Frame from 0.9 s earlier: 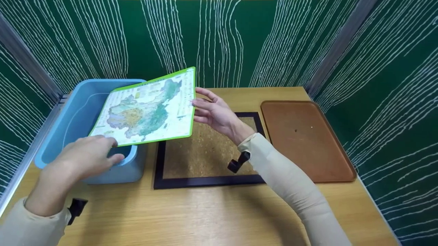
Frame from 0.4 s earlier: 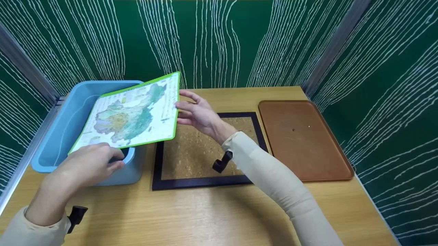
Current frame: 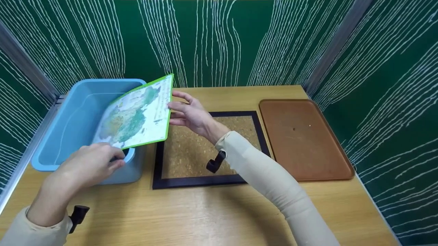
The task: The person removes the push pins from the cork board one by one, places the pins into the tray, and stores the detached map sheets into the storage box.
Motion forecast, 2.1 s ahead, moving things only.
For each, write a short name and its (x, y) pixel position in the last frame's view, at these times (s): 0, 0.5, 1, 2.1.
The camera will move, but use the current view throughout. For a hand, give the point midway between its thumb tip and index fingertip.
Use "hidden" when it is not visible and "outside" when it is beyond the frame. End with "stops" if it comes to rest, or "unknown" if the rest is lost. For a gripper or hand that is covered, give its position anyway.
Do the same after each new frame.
right hand: (178, 98) (174, 99) (169, 99) (167, 103)

